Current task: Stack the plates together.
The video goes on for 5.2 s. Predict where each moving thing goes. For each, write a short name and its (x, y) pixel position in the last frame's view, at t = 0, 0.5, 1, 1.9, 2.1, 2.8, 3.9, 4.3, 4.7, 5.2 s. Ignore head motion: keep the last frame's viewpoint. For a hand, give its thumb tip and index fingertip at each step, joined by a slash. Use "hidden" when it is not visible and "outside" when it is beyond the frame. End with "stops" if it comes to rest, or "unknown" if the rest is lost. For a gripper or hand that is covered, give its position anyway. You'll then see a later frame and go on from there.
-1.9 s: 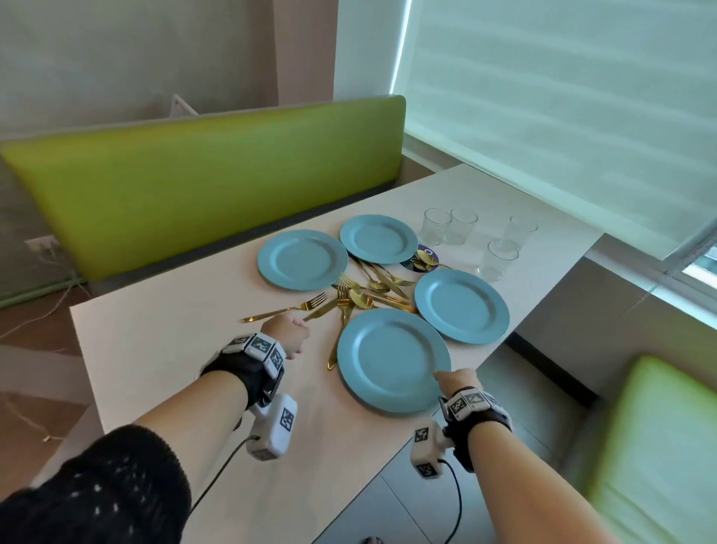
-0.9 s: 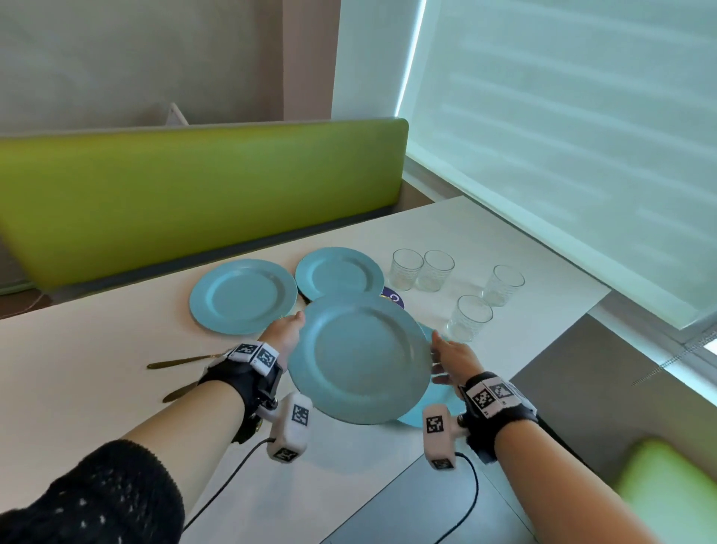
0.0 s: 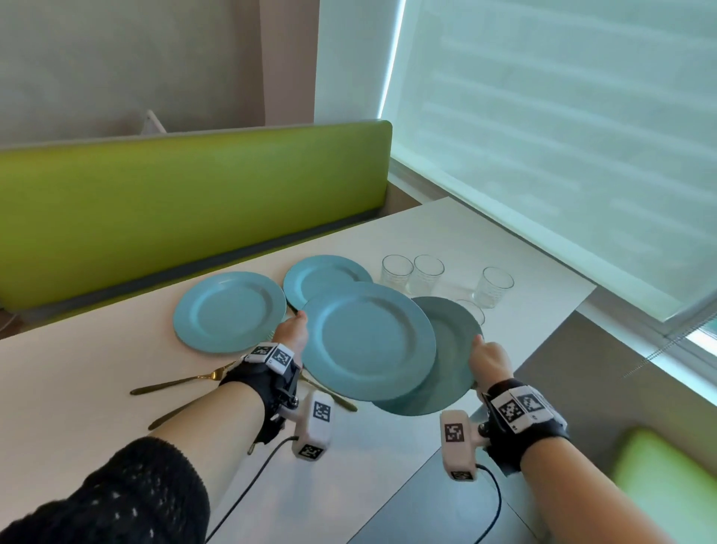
blue plate: (367, 341) (338, 329) (318, 292) (287, 270) (271, 264) (267, 276) (257, 280) (273, 285) (241, 322) (145, 377)
blue plate: (426, 357) (370, 335) hidden hidden hidden hidden hidden hidden hidden hidden
blue plate: (230, 311) (230, 311) (222, 304) (205, 283) (204, 270) hidden hidden hidden hidden hidden
blue plate: (325, 278) (325, 278) (325, 278) (325, 278) (325, 278) (325, 278) (329, 264) (314, 254) hidden hidden
left hand: (301, 308)/(305, 323) (260, 301)/(265, 306) (230, 288)/(226, 306) (152, 267)/(160, 280) (158, 262)/(168, 274) (201, 247)/(211, 262) (197, 261)/(203, 275) (201, 262)/(209, 269) (140, 297)/(151, 308) (20, 359)/(35, 379)
right hand: (478, 337)/(469, 358) (412, 320)/(398, 329) (358, 265)/(354, 276) (321, 236)/(320, 247) (311, 231)/(310, 240) (315, 248)/(314, 264) (361, 249)/(364, 261) (338, 250)/(332, 262) (289, 305)/(277, 308) (176, 352)/(163, 360)

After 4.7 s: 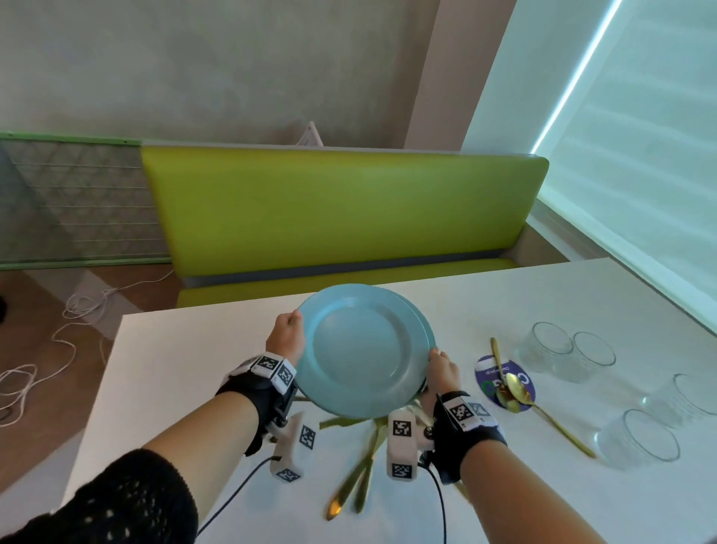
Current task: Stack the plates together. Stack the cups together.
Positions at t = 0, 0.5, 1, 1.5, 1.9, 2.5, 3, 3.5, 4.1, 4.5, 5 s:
blue plate: (362, 350) (263, 376) (216, 380) (219, 365) (218, 363) (212, 352) stops
clear drinking glass: (544, 347) (544, 347) (544, 347) (544, 347) (544, 347) (544, 347) (544, 347) (544, 347) (520, 314) (480, 321) (370, 380)
clear drinking glass: (585, 357) (585, 357) (585, 357) (585, 357) (585, 357) (585, 357) (585, 357) (585, 357) (587, 359) (585, 352) (459, 395)
left hand: (293, 311)/(296, 320) (191, 339)/(194, 356) (145, 341)/(143, 367) (143, 333)/(140, 360) (139, 332)/(137, 358) (234, 313)/(221, 316) (480, 333)/(452, 318) (555, 370)/(518, 327) (546, 328)/(512, 306) (509, 334)/(470, 311) (399, 406)/(366, 360)
right hand: (426, 356)/(412, 355) (310, 374)/(298, 378) (254, 370)/(250, 378) (245, 353)/(256, 366) (245, 350)/(261, 362) (369, 361)/(375, 364) (565, 391)/(558, 393) (568, 387)/(589, 394) (552, 357)/(597, 373) (557, 351)/(590, 358) (430, 412)/(461, 390)

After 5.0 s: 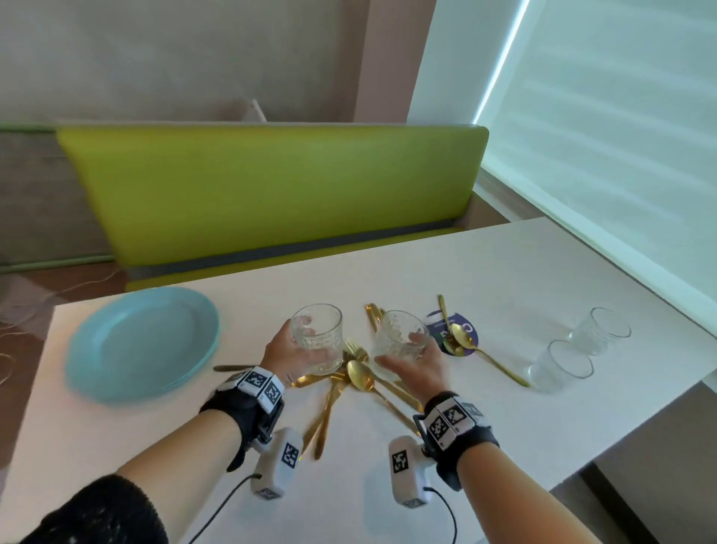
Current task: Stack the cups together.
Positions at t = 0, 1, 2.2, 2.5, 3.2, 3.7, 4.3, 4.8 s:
clear drinking glass: (317, 337) (98, 444) (88, 417) stops
clear drinking glass: (400, 340) (162, 434) (159, 400) stops
clear drinking glass: (559, 367) (559, 367) (559, 367) (559, 367) (559, 367) (556, 357) (520, 319) (442, 347)
clear drinking glass: (599, 332) (599, 332) (599, 332) (599, 332) (599, 332) (599, 332) (601, 333) (533, 348)
left hand: (343, 354)/(314, 321) (117, 472)/(75, 436) (136, 393)/(48, 367) (269, 350)/(249, 320) (565, 385)/(523, 337) (570, 377)/(546, 339) (547, 337)/(506, 307) (464, 374)/(431, 332)
right hand: (375, 359)/(405, 338) (143, 472)/(197, 412) (248, 410)/(270, 379) (392, 392)/(402, 377) (622, 386)/(618, 383) (598, 360)/(622, 361) (577, 339)/(606, 340) (509, 361)/(536, 348)

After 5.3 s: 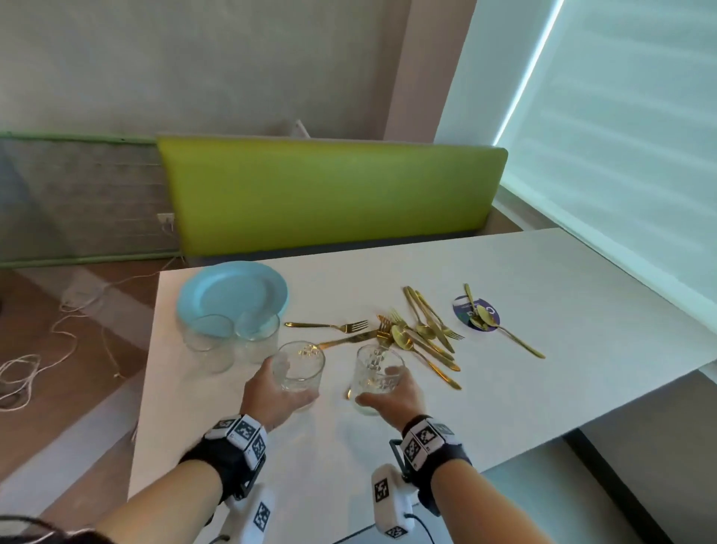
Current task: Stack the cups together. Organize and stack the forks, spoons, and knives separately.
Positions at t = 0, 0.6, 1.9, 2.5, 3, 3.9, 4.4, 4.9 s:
clear drinking glass: (298, 372) (217, 388) (201, 373) stops
clear drinking glass: (376, 376) (277, 376) (263, 360) (263, 360) (263, 360) (263, 360) (263, 360) hidden
gold fork: (327, 326) (327, 326) (327, 326) (327, 326) (328, 332) (350, 304) (369, 311) (363, 308)
gold fork: (375, 350) (375, 350) (375, 350) (375, 350) (375, 350) (382, 363) (374, 311) hidden
gold fork: (416, 331) (416, 331) (416, 331) (416, 331) (416, 331) (416, 331) (407, 325) (398, 318)
left hand: (323, 398)/(288, 358) (238, 411)/(204, 376) (266, 332)/(239, 308) (339, 315)/(334, 316) (324, 317)/(321, 321) (351, 303)/(355, 302) (372, 301)/(375, 307) (367, 297)/(370, 303)
right hand: (358, 399)/(384, 373) (264, 409)/(293, 373) (340, 373)/(350, 351) (441, 330)/(444, 329) (413, 347)/(418, 347) (383, 358)/(391, 365) (370, 309)/(375, 314) (396, 317)/(398, 321)

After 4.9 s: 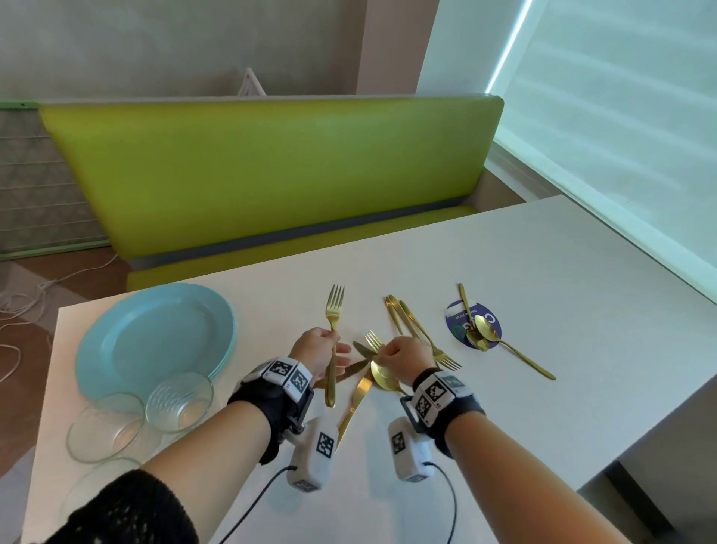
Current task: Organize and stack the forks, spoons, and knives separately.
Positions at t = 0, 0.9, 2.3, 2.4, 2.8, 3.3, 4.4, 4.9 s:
gold fork: (333, 341) (325, 328) (341, 318) (342, 318) (331, 298) (345, 355) (351, 344) (358, 341)
gold fork: (379, 347) (386, 334) hidden hidden hidden hidden hidden hidden
gold fork: (429, 340) hidden (414, 316) (413, 316) (389, 311) (358, 353) hidden hidden
gold spoon: (394, 385) (394, 385) (394, 385) (394, 385) (394, 385) (394, 385) (396, 388) (389, 338)
left hand: (336, 333)/(341, 339) (327, 318)/(332, 322) (344, 312)/(356, 313) (343, 310)/(355, 313) (333, 296)/(341, 299) (363, 344)/(373, 346) (355, 340)/(364, 342) (363, 334)/(371, 338)
right hand: (376, 355)/(378, 358) (380, 323)/(384, 334) (426, 334)/(430, 339) (428, 334)/(434, 339) (410, 298)/(407, 301) (366, 320)/(364, 327) (400, 393)/(408, 386) (386, 328)/(391, 336)

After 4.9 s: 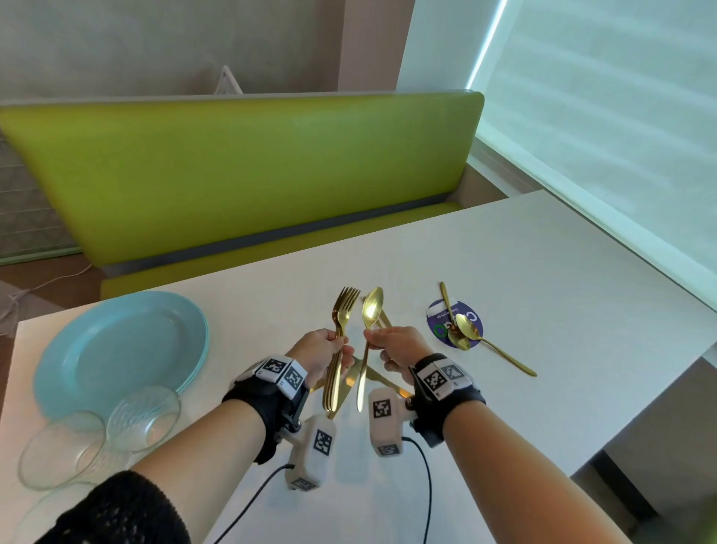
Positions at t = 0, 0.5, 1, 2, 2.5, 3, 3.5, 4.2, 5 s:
gold fork: (337, 345) (340, 347) (324, 330) (336, 324) (354, 362) (375, 333) (389, 328) (389, 321) (378, 323)
gold spoon: (366, 342) (348, 346) hidden hidden hidden hidden hidden hidden hidden
gold spoon: (387, 339) (387, 339) (387, 339) (356, 339) (362, 355) hidden hidden hidden hidden
gold spoon: (490, 343) (490, 343) (490, 343) (490, 343) (490, 343) (487, 342) (485, 340) (410, 318) hidden
left hand: (341, 339)/(348, 343) (351, 351)/(353, 345) (329, 329)/(337, 324) (338, 326)/(346, 335) (374, 357)/(379, 365) (383, 339)/(384, 332) (400, 332)/(400, 328) (399, 315)/(401, 316) (390, 329)/(388, 317)
right hand: (363, 332)/(369, 340) (346, 334)/(353, 345) (389, 321)/(392, 327) (360, 320)/(358, 323) (373, 329)/(364, 333) (433, 315)/(432, 313) (497, 350)/(490, 353) (403, 322)/(407, 326) (401, 310)/(401, 315)

